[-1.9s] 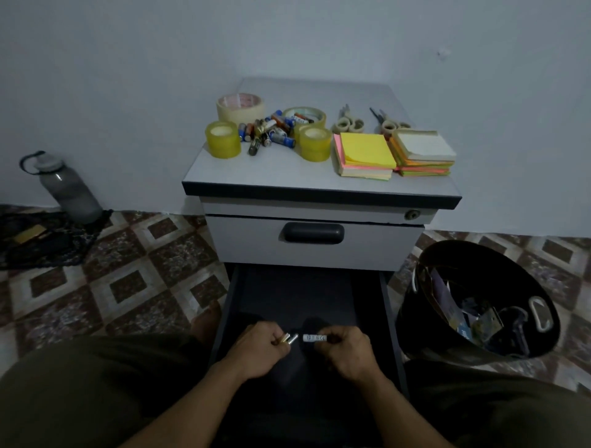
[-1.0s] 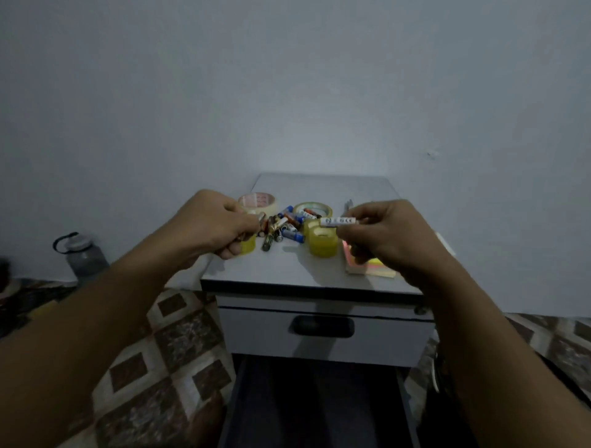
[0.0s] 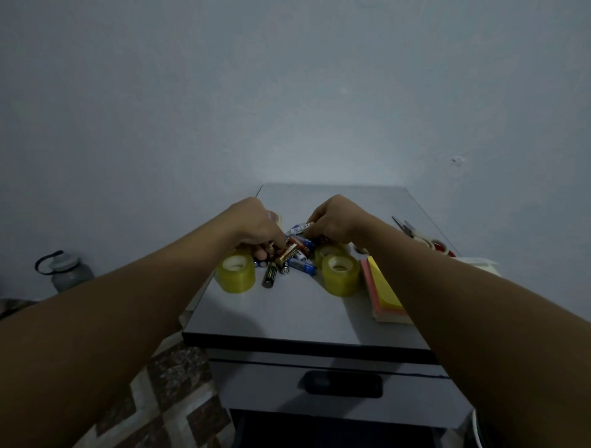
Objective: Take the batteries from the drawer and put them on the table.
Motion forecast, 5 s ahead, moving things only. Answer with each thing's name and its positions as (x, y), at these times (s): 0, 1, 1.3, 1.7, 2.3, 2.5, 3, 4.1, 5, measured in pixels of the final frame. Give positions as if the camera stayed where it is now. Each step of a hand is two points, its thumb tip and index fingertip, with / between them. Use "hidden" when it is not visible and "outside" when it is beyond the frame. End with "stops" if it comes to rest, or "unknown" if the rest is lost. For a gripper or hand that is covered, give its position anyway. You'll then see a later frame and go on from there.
left hand: (285, 244)/(273, 241) (271, 219)/(266, 228) (262, 215)/(262, 222) (268, 323)/(270, 318) outside outside outside outside outside
right hand: (303, 232)/(307, 229) (326, 217)/(319, 218) (344, 216)/(336, 214) (380, 325)/(375, 318) outside outside outside outside outside

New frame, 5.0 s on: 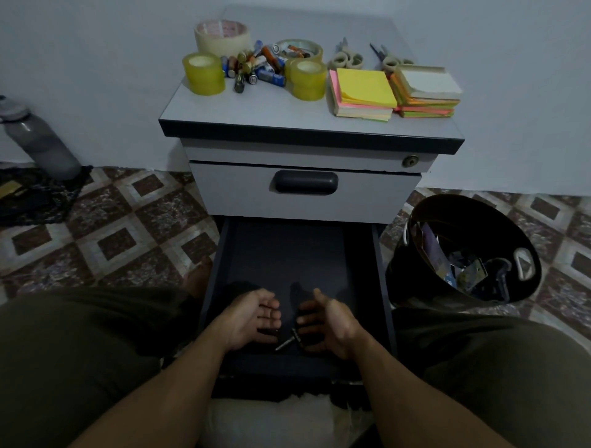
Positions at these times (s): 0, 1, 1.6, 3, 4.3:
thin silver battery: (285, 344) (280, 323) (269, 306) (238, 20) hidden
thin black battery: (297, 337) (297, 337) (309, 305) (302, 2) (302, 31)
left hand: (274, 297)/(279, 309) (280, 327)/(262, 321) (265, 309)/(263, 305) (231, 24)/(224, 17) outside
right hand: (313, 291)/(298, 312) (323, 292)/(314, 298) (312, 312)/(311, 301) (315, 32)/(309, 24) outside

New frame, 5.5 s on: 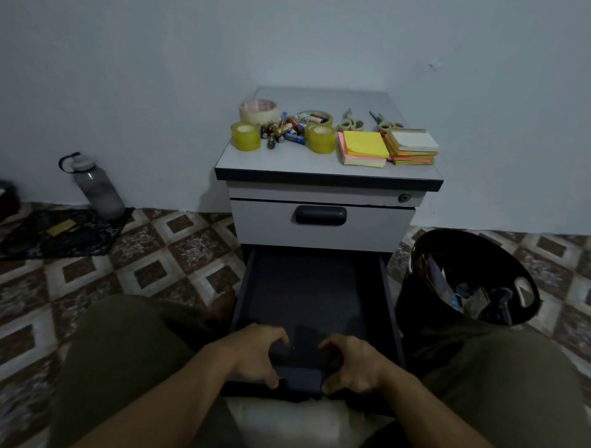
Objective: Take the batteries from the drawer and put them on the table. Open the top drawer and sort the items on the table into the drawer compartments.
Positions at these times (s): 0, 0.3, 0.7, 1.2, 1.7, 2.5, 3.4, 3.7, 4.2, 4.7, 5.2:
dark empty drawer: (312, 319) (314, 314) (317, 282) (316, 270) (314, 247) (310, 244) (310, 244) hidden hidden hidden hidden
drawer with cardboard compartments: (319, 225) (319, 225) (319, 225) (319, 225) (319, 225) (319, 224) (320, 234) (322, 240) (319, 243) (313, 269) (311, 265)
left hand: (277, 385)/(289, 341) (279, 379)/(292, 322) (291, 296)/(283, 274) (298, 277)/(266, 257) (304, 236)/(270, 217) (296, 231)/(275, 215) (279, 232)/(250, 215) (263, 216)/(240, 196) (251, 223)/(250, 209) (246, 249)/(251, 251) (253, 218)/(262, 207)
right hand: (325, 391)/(318, 349) (325, 382)/(322, 336) (326, 302)/(344, 282) (338, 289)/(369, 279) (329, 249)/(361, 233) (333, 209)/(340, 207) (330, 226)/(341, 213) (333, 242)/(342, 224) (362, 222)/(362, 209) (391, 256)/(382, 253) (388, 233)/(378, 218)

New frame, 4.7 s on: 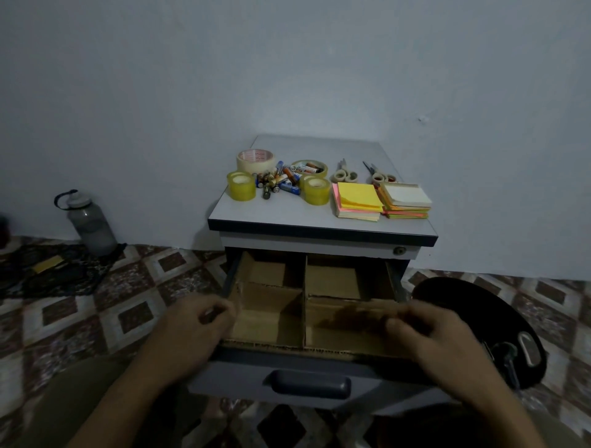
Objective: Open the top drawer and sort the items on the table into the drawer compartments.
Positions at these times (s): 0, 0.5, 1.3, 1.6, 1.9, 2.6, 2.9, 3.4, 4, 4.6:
drawer with cardboard compartments: (307, 323) (306, 311) (303, 329) (303, 332) (304, 324) stops
small yellow tape roll: (242, 183) (242, 183) (242, 183) (242, 183) (242, 183) (242, 183) (241, 180) (242, 185) (260, 178) (324, 277)
small yellow tape roll: (317, 187) (317, 187) (317, 187) (317, 187) (317, 187) (317, 187) (316, 185) (315, 186) (344, 184) (378, 289)
left hand: (235, 308)/(240, 310) (246, 267)/(255, 255) (245, 287)/(257, 274) (235, 295)/(255, 271) (231, 301)/(253, 270) (241, 189)/(243, 176) (248, 183)/(244, 159) (249, 191)/(248, 171) (269, 185)/(269, 162) (335, 286)/(336, 262)
right hand: (388, 320)/(378, 317) (384, 286)/(374, 269) (388, 307)/(381, 277) (391, 312)/(378, 279) (394, 318)/(378, 284) (350, 207)/(348, 186) (317, 179)/(319, 159) (309, 190)/(309, 168) (330, 190)/(331, 168) (369, 290)/(367, 273)

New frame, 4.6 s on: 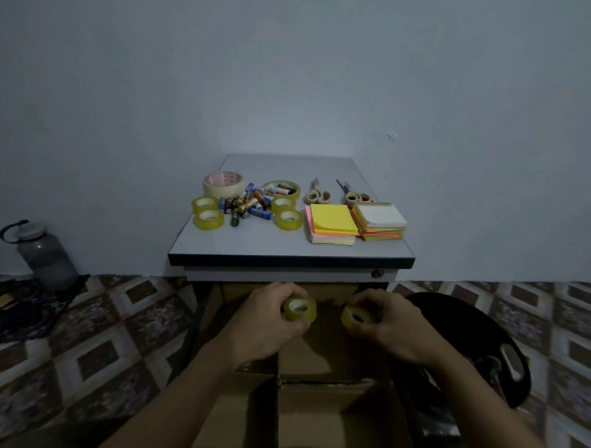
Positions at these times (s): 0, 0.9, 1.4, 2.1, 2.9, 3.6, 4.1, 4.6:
small yellow tape roll: (299, 309) (303, 322) (303, 334) (300, 328) (297, 320) stops
small yellow tape roll: (358, 317) (348, 323) (344, 325) (340, 322) stops
left hand: (311, 320)/(311, 293) (307, 325)/(307, 315) (294, 327)/(313, 327) (306, 317)/(320, 312) (298, 323)/(309, 313) (237, 198)/(238, 181) (256, 209)/(254, 185) (260, 203)/(258, 189)
right hand: (348, 321)/(345, 301) (335, 321)/(332, 304) (345, 325)/(328, 312) (343, 323)/(325, 299) (344, 329)/(334, 302) (288, 198)/(282, 186) (270, 190)/(270, 178) (275, 190)/(275, 184)

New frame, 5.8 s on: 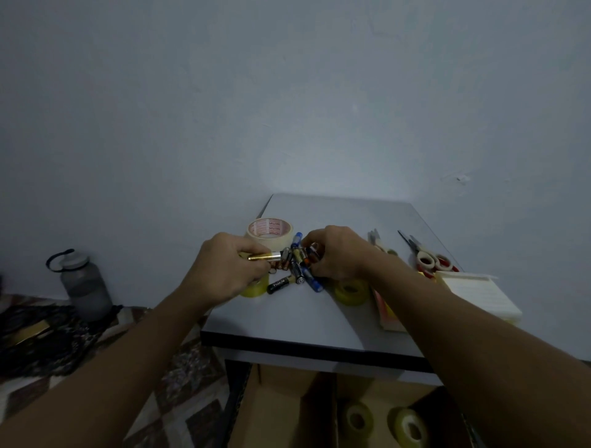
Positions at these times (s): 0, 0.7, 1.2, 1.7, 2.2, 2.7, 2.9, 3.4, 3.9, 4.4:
gold batteries: (264, 256) (261, 251) (259, 249) (249, 276) outside outside outside outside outside outside
blue and red batteries: hidden (312, 251) (316, 240) (339, 255) (365, 416) outside outside outside outside outside
left hand: (266, 265)/(273, 254) (265, 258)/(271, 246) (265, 256)/(266, 242) (257, 285)/(261, 268) outside outside outside outside outside outside
right hand: (308, 268)/(301, 245) (320, 257)/(308, 248) (318, 243)/(307, 231) (342, 256)/(331, 232) (364, 409)/(350, 368) outside/(366, 435) outside/(363, 442) outside/(366, 435) outside/(337, 443) outside/(311, 437)

